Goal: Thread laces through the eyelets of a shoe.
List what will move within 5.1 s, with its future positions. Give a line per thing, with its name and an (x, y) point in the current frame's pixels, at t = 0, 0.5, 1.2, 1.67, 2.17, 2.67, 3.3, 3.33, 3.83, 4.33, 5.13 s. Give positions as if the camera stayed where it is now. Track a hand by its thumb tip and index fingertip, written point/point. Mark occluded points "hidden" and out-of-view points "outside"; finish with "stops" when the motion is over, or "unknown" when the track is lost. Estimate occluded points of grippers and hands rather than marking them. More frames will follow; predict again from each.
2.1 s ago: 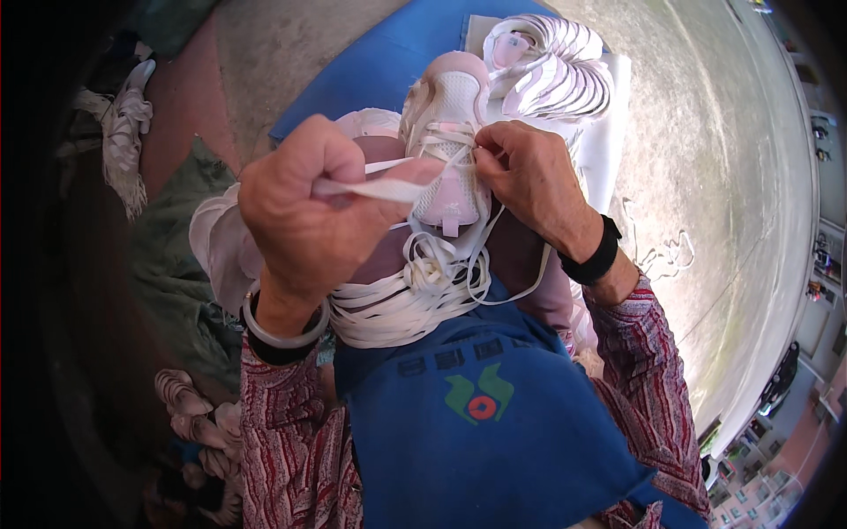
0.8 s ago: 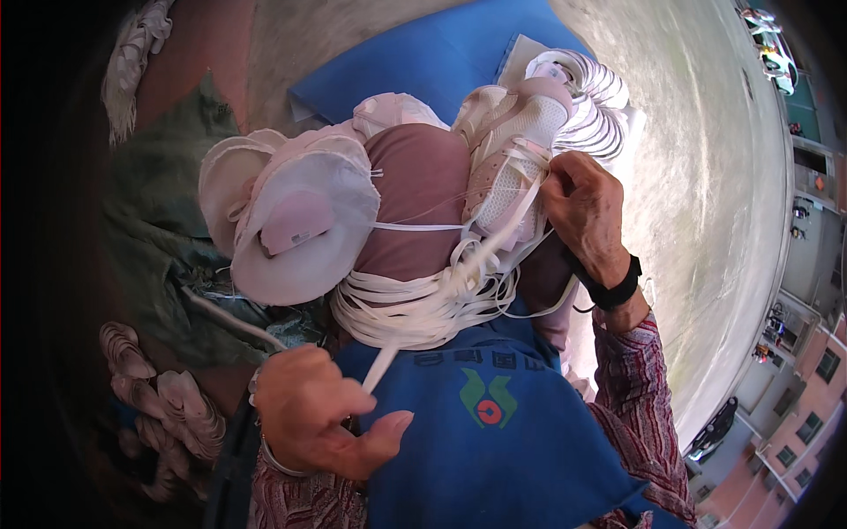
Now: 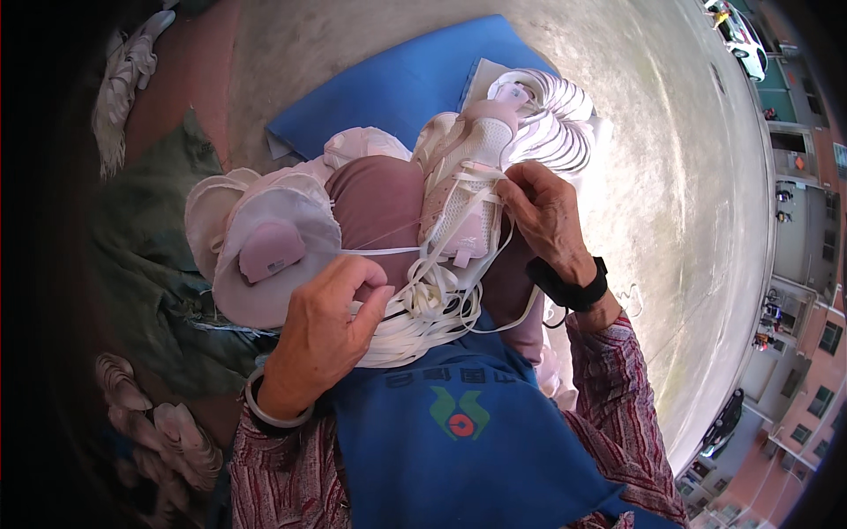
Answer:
flat white shoelace: (466, 212) (486, 174) (518, 159) (549, 165) (596, 202) (600, 179) (546, 226) (538, 220) (503, 199) (471, 185) (462, 177)
left hand: (387, 292)/(376, 283) (460, 183)/(455, 171) (455, 191)/(438, 181) (447, 192)/(432, 183) (450, 187)/(437, 176) (452, 186)/(440, 177) (457, 171)/(449, 161) (457, 173)/(450, 163) stops
right hand: (503, 189)/(508, 186) (502, 170)/(509, 170) (553, 126)/(540, 136) (635, 139)/(599, 155) (669, 240)/(658, 247) (700, 202)/(703, 204) (672, 133)/(636, 117) (625, 137)/(599, 132) (519, 161)/(516, 151) (488, 192)/(488, 185) (473, 192)/(475, 177)

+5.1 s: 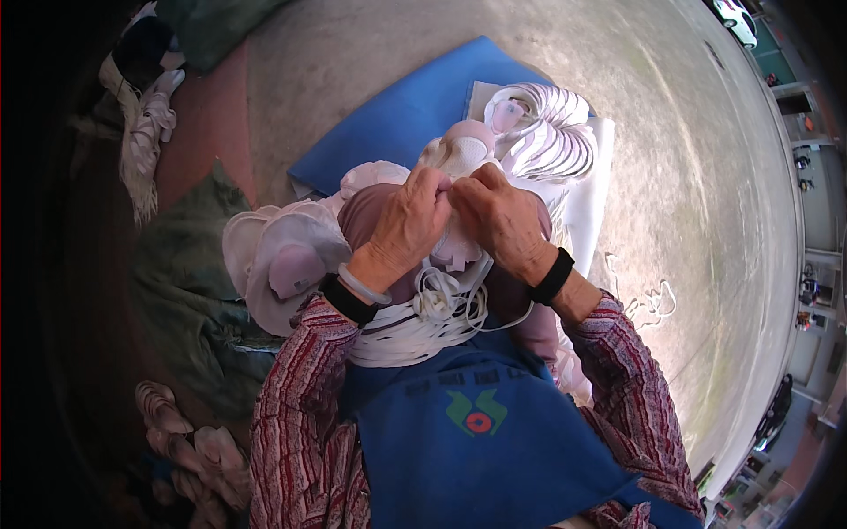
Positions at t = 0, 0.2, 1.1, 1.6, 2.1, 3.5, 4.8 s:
flat white shoelace: (450, 196) (452, 195) (458, 194) (535, 197) (492, 204) (445, 194) (456, 197)
left hand: (441, 194)/(441, 182) (444, 195)/(444, 182) (445, 190)/(444, 175) (445, 200)/(437, 192) (441, 189)/(424, 186) (440, 208)/(431, 197) (446, 208)/(443, 192)
right hand: (461, 207)/(461, 194) (461, 200)/(463, 190) (473, 203)/(470, 192) (727, 256)/(712, 268) (575, 238)/(576, 237) (462, 206)/(458, 192) (476, 208)/(475, 195)

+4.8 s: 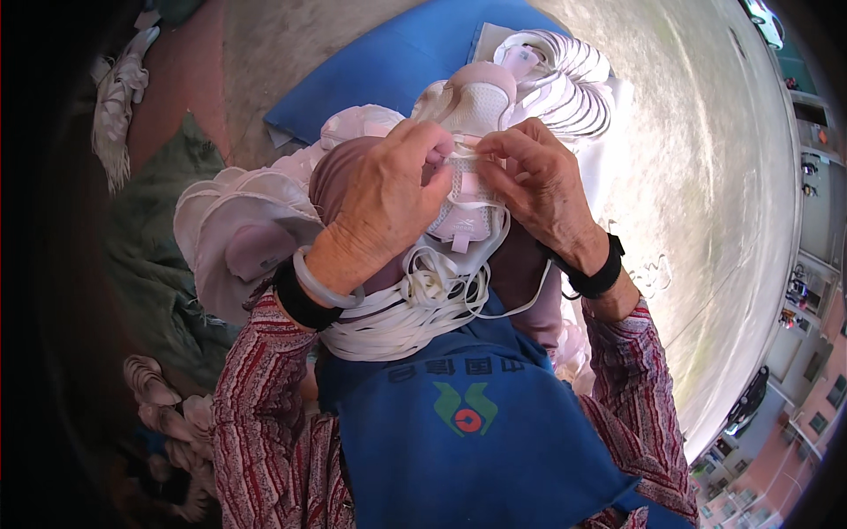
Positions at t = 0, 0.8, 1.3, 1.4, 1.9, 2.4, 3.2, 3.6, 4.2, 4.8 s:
flat white shoelace: (463, 153) (471, 163) (472, 163) (474, 163) (469, 164) (467, 164) (468, 159) (476, 159) (494, 176) (496, 168)
left hand: (450, 167)/(447, 146) (451, 167)/(445, 163) (439, 203)/(439, 173) (434, 223)/(436, 187) (427, 258)/(427, 220) (438, 184)/(429, 162) (434, 157)/(421, 141) (450, 164)/(460, 149) (448, 153)/(442, 144) (421, 150)/(410, 148)
right hand: (488, 169)/(488, 153) (493, 175)/(498, 155) (496, 181)/(506, 160) (499, 182)/(508, 163) (506, 184)/(511, 167) (493, 179)/(490, 162) (496, 181)/(499, 157) (495, 188)/(499, 173) (538, 216)/(537, 210) (564, 202)/(563, 194)

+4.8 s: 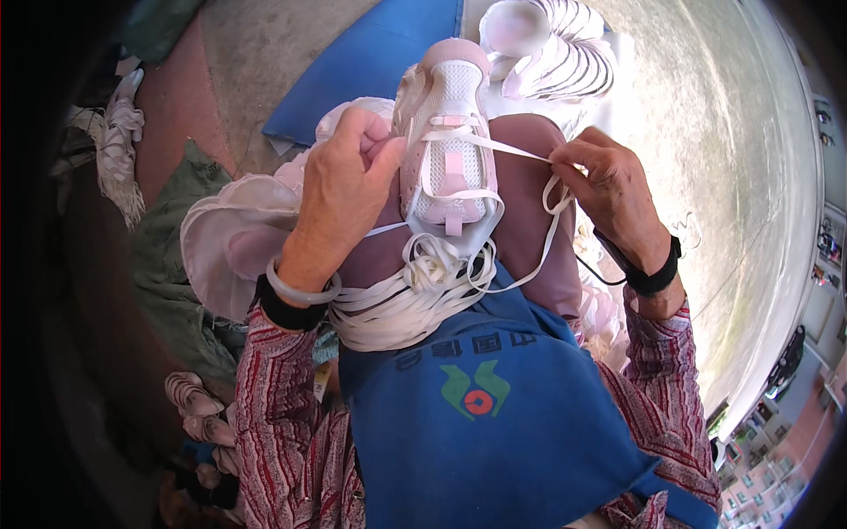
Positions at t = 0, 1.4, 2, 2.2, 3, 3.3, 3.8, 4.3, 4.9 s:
flat white shoelace: (483, 142) (456, 250) (472, 145) (483, 155) (455, 137) (457, 141) (453, 132) (480, 136) (478, 127)
left hand: (398, 138)/(388, 138) (419, 199)/(445, 224) (117, 362)/(130, 363) (104, 412)/(110, 417) (123, 409)/(104, 377) (228, 283)/(239, 254) (378, 222)/(392, 218) (462, 161)/(454, 149) (465, 149)/(459, 137)
right hand: (562, 167)/(560, 158) (506, 217)/(507, 192) (696, 134)/(669, 116) (784, 173)/(781, 146) (627, 174)/(619, 162) (581, 172)/(575, 144) (560, 178)/(561, 153) (516, 230)/(513, 224) (503, 134)/(502, 129)

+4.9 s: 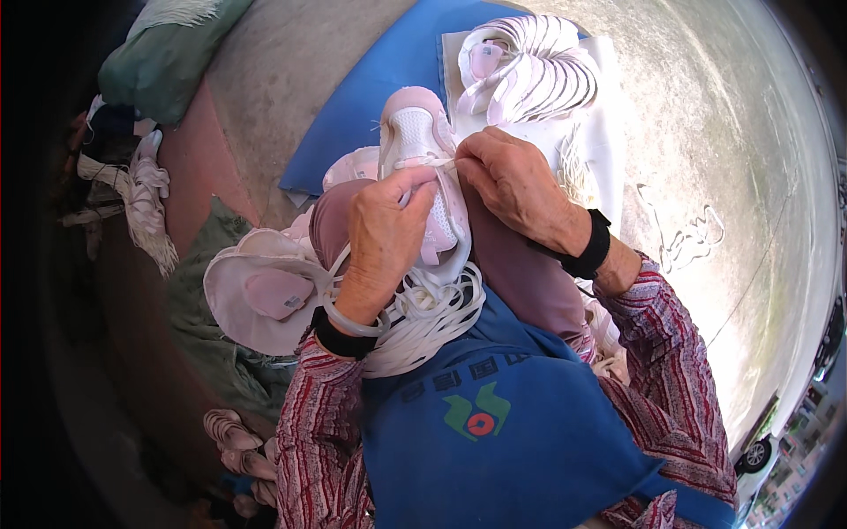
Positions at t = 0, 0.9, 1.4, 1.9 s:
flat white shoelace: (442, 164) (443, 168) (410, 175) (411, 240)
left hand: (433, 186)/(429, 176) (429, 184)/(419, 182) (354, 271)/(362, 276) (423, 246)/(435, 257)
right hand: (464, 166)/(465, 161) (465, 175)/(460, 160) (393, 299)/(388, 286) outside/(367, 518)

